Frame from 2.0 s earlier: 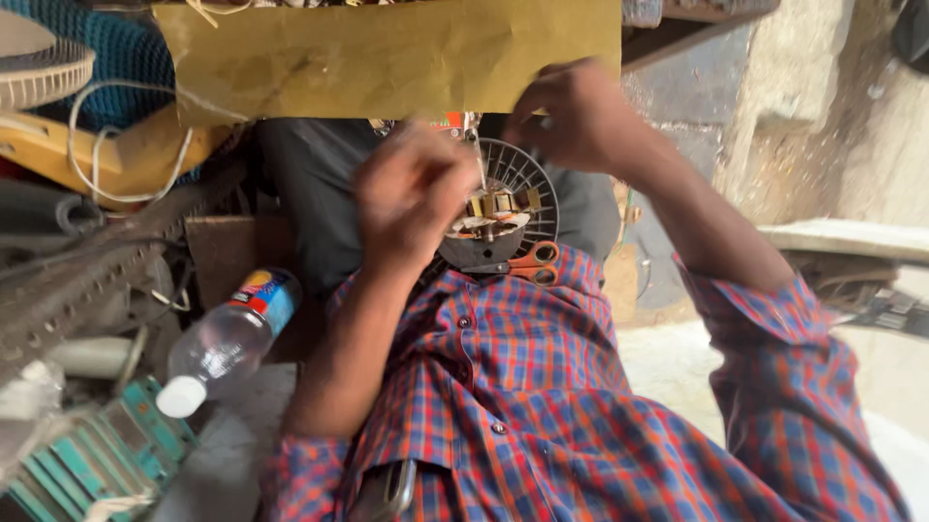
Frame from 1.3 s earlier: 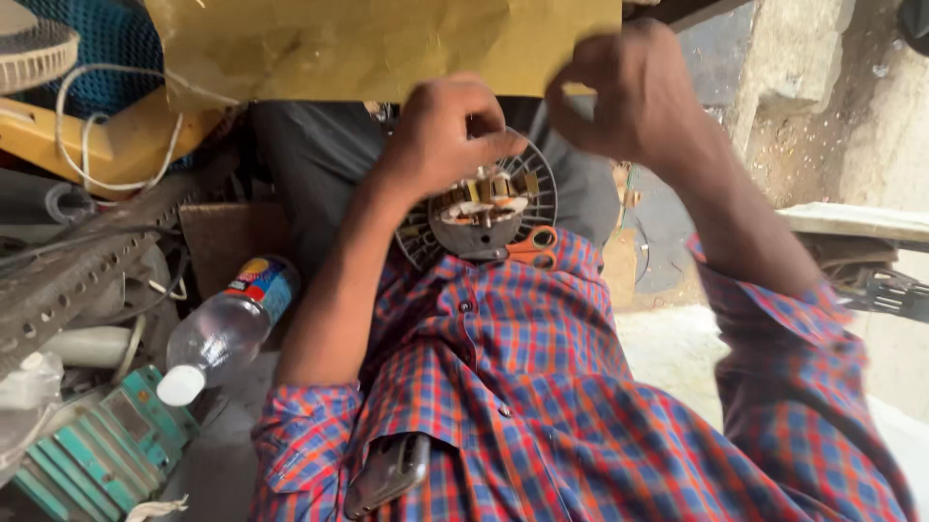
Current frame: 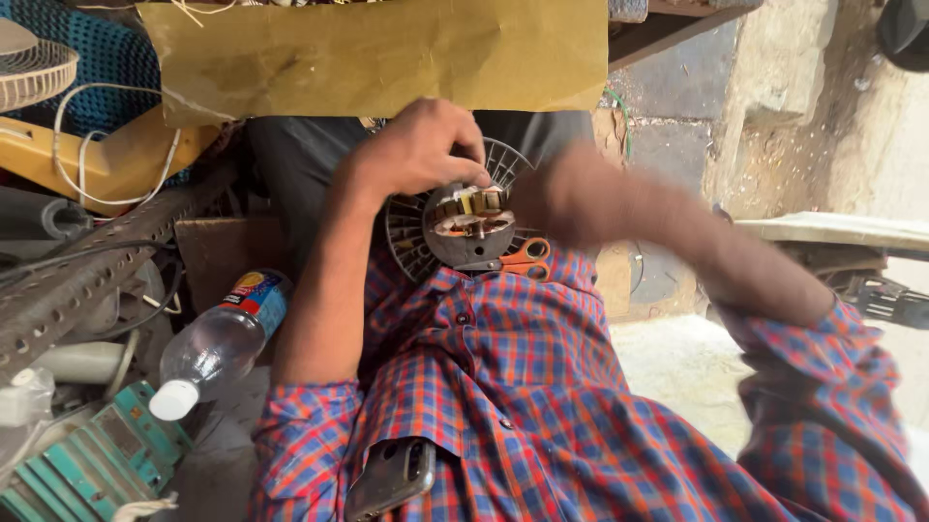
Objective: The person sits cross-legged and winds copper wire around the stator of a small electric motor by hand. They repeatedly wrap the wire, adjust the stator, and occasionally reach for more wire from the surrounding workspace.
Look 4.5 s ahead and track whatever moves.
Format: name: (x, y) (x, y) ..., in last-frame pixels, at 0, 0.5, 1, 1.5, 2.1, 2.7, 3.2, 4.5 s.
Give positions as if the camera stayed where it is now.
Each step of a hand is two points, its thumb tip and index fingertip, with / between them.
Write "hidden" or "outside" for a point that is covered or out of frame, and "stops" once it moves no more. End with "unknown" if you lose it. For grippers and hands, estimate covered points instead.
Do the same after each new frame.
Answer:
motor stator on round fan grille: (472, 215) (473, 213) (491, 214) (493, 209) (491, 211) (492, 213) (488, 211) (480, 204)
thin copper wire: (505, 200) (516, 135) (482, 149) (474, 178) (480, 192) (482, 196) (488, 233) (492, 214)
left hand: (497, 180)/(487, 164) (508, 157)/(486, 146) (458, 167)/(450, 171) (469, 236)/(466, 230) (472, 220)/(468, 207) (486, 248)/(482, 240) (485, 194)/(478, 177) (502, 258)/(500, 243)
right hand: (533, 230)/(508, 224) (523, 136)/(524, 127) (505, 129)/(505, 122) (506, 167)/(487, 162) (504, 170)/(489, 165) (500, 186)/(498, 178) (514, 267)/(511, 259) (515, 211)/(505, 206)

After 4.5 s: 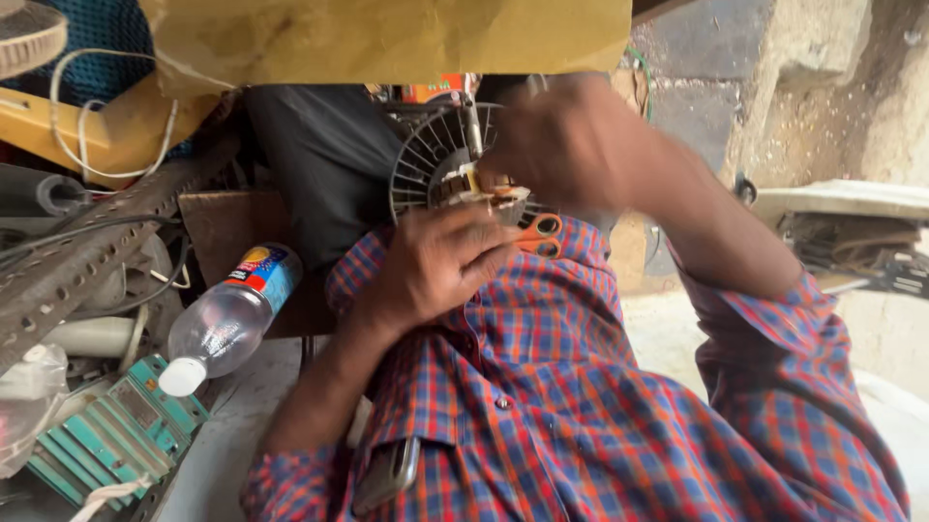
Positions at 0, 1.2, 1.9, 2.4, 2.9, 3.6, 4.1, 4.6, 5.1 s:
motor stator on round fan grille: (478, 186) (473, 188) (488, 195) (481, 196) (476, 195) (476, 183) (472, 195) (478, 211) (482, 205)
thin copper wire: (491, 196) (486, 199) (478, 179) (491, 230) (539, 96) (502, 241) (504, 212) (523, 141) (480, 116)
left hand: (502, 242)/(500, 227) (488, 230)/(478, 206) (481, 221)/(468, 226) (495, 162)/(486, 154) (490, 132)/(465, 137) (501, 230)/(495, 224) (499, 126)/(491, 116) (511, 153)/(492, 144) (468, 159)/(455, 161)
right hand: (516, 192)/(505, 187) (521, 210)/(510, 207) (504, 166)/(487, 161) (524, 265)/(514, 252) (574, 55)/(581, 53) (524, 268)/(489, 254) (524, 242)/(528, 234) (529, 144)/(524, 141) (502, 97)/(502, 77)

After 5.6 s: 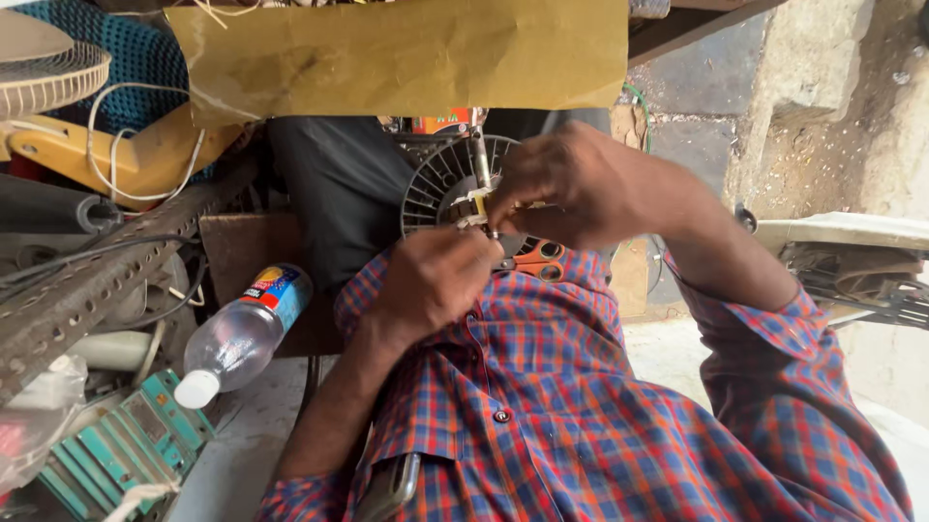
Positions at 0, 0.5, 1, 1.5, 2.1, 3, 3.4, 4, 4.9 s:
motor stator on round fan grille: (473, 209) (490, 209) (487, 213) (494, 196) (500, 195) (475, 207) (487, 220) (481, 197) (484, 210)
thin copper wire: (491, 229) (486, 191) (523, 143) (475, 154) (482, 155) (504, 227) (491, 150) (500, 228) (486, 202)
left hand: (492, 257)/(496, 248) (493, 235)/(485, 234) (518, 149)/(489, 143) (460, 187)/(448, 194) (464, 196)/(457, 191) (502, 141)/(496, 135) (478, 174)/(465, 171) (497, 248)/(494, 244) (476, 246)/(481, 239)
right hand: (524, 232)/(508, 226) (514, 177)/(507, 167) (525, 140)/(528, 136) (490, 125)/(489, 122) (505, 148)/(495, 137) (551, 243)/(515, 241) (502, 124)/(506, 116) (551, 230)/(538, 216) (514, 199)/(493, 188)

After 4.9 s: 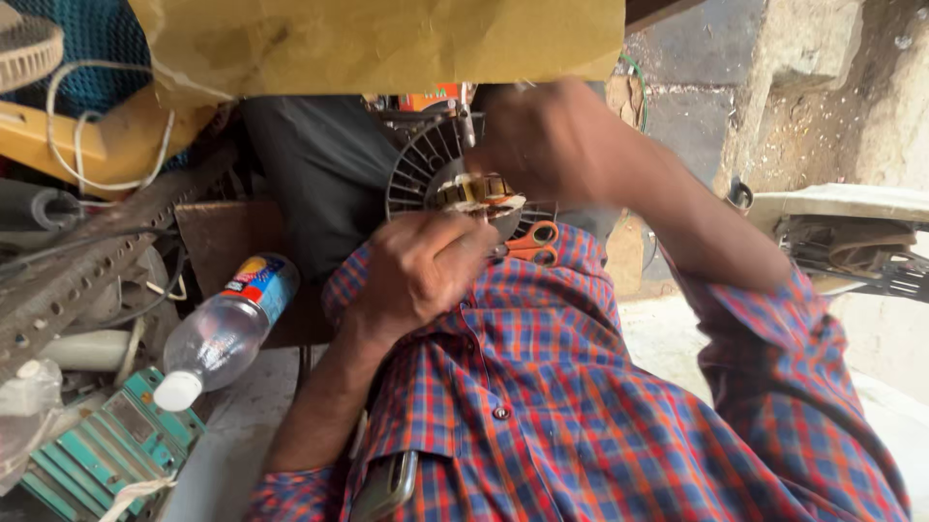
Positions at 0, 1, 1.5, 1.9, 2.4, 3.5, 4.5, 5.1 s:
motor stator on round fan grille: (478, 197) (471, 191) (465, 205) (491, 191) (484, 178) (471, 197) (482, 193) (493, 194)
thin copper wire: (479, 188) (506, 206) (511, 121) (476, 162) (504, 206) (504, 191) (461, 133) (477, 143)
left hand: (470, 236)/(475, 229) (503, 150)/(499, 135) (508, 136)/(486, 132) (466, 220)/(462, 213) (489, 213)/(483, 201) (503, 147)/(496, 133) (456, 169)/(445, 177) (458, 184)/(447, 187)
right hand: (509, 184)/(486, 173) (539, 226)/(516, 220) (527, 106)/(535, 97) (502, 142)/(491, 141) (524, 232)/(503, 223) (527, 217)/(516, 212) (491, 108)/(490, 103) (502, 112)/(499, 106)

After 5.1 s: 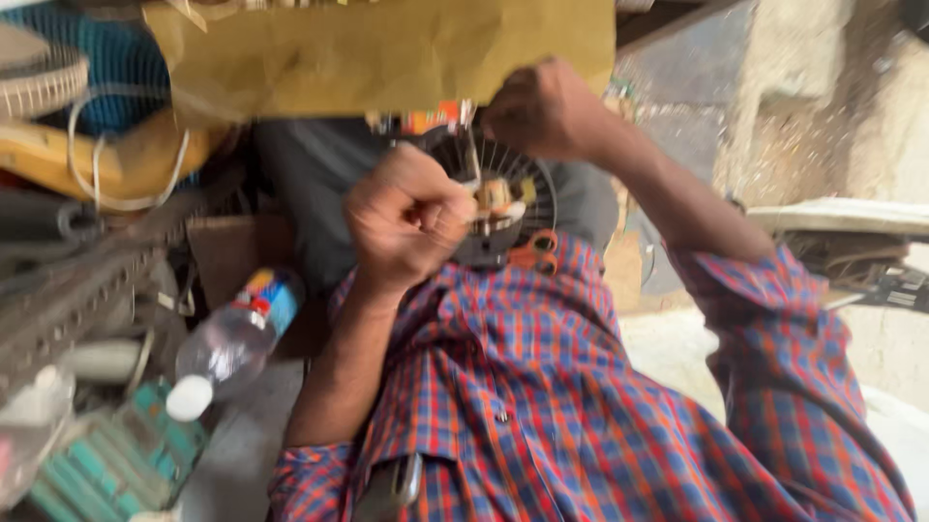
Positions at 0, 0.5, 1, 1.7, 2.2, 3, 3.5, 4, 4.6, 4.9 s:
motor stator on round fan grille: (492, 207) (483, 214) (486, 215) (476, 210) (473, 215) (486, 209) (470, 200) (468, 207) (460, 210) (483, 198)
thin copper wire: (478, 160) (473, 203) (486, 203) (482, 213) (484, 249) (470, 184) (495, 230) (495, 228) (493, 221) (461, 168)
left hand: (459, 198)/(449, 200) (483, 237)/(484, 226) (501, 238)/(497, 232) (483, 253)/(480, 244) (480, 179)/(479, 172) (471, 246)/(461, 236) (479, 232)/(476, 222) (491, 154)/(487, 148) (483, 151)/(471, 139) (460, 222)/(452, 227)
right hand: (501, 131)/(498, 126) (490, 195)/(483, 196) (520, 192)/(518, 182) (510, 199)/(479, 187) (528, 286)/(508, 274) (495, 166)/(482, 160) (517, 246)/(485, 238) (529, 255)/(525, 250) (512, 257)/(508, 246) (488, 151)/(478, 148)

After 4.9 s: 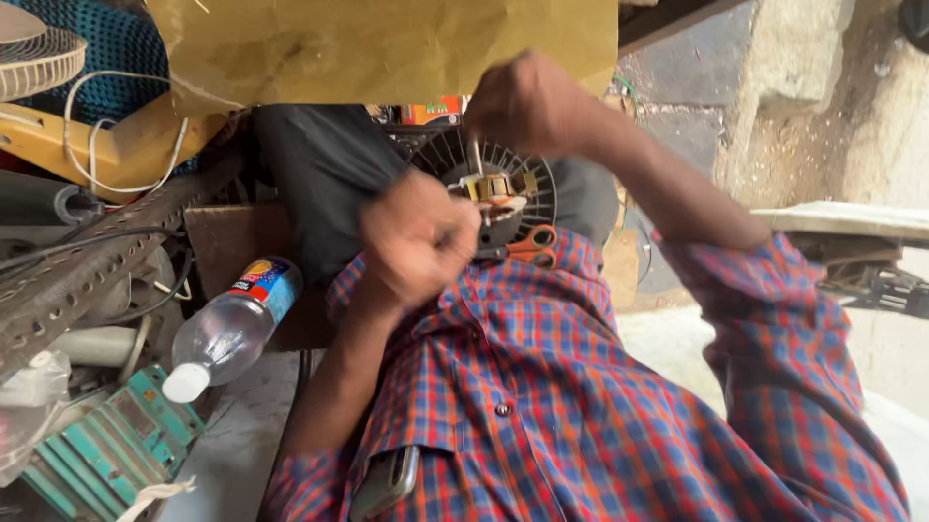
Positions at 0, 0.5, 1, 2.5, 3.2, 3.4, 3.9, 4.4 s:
motor stator on round fan grille: (491, 197) (478, 192) (478, 207) (494, 200) (470, 211) (471, 203) (466, 211) (462, 218)
thin copper wire: (470, 167) (501, 221) (487, 239) (479, 160) (485, 139) (502, 217) (512, 147) (460, 149)
left hand: (468, 220)/(460, 225) (489, 254)/(492, 238) (490, 141)/(485, 135) (460, 207)/(448, 213) (474, 145)/(458, 149) (499, 162)/(496, 151) (508, 153)/(490, 146) (439, 150)/(430, 164)
right hand: (497, 150)/(487, 148) (515, 230)/(505, 223) (534, 269)/(522, 261) (509, 158)/(500, 141) (500, 135)/(497, 132) (554, 238)/(521, 238) (529, 147)/(525, 135) (489, 121)/(479, 112)

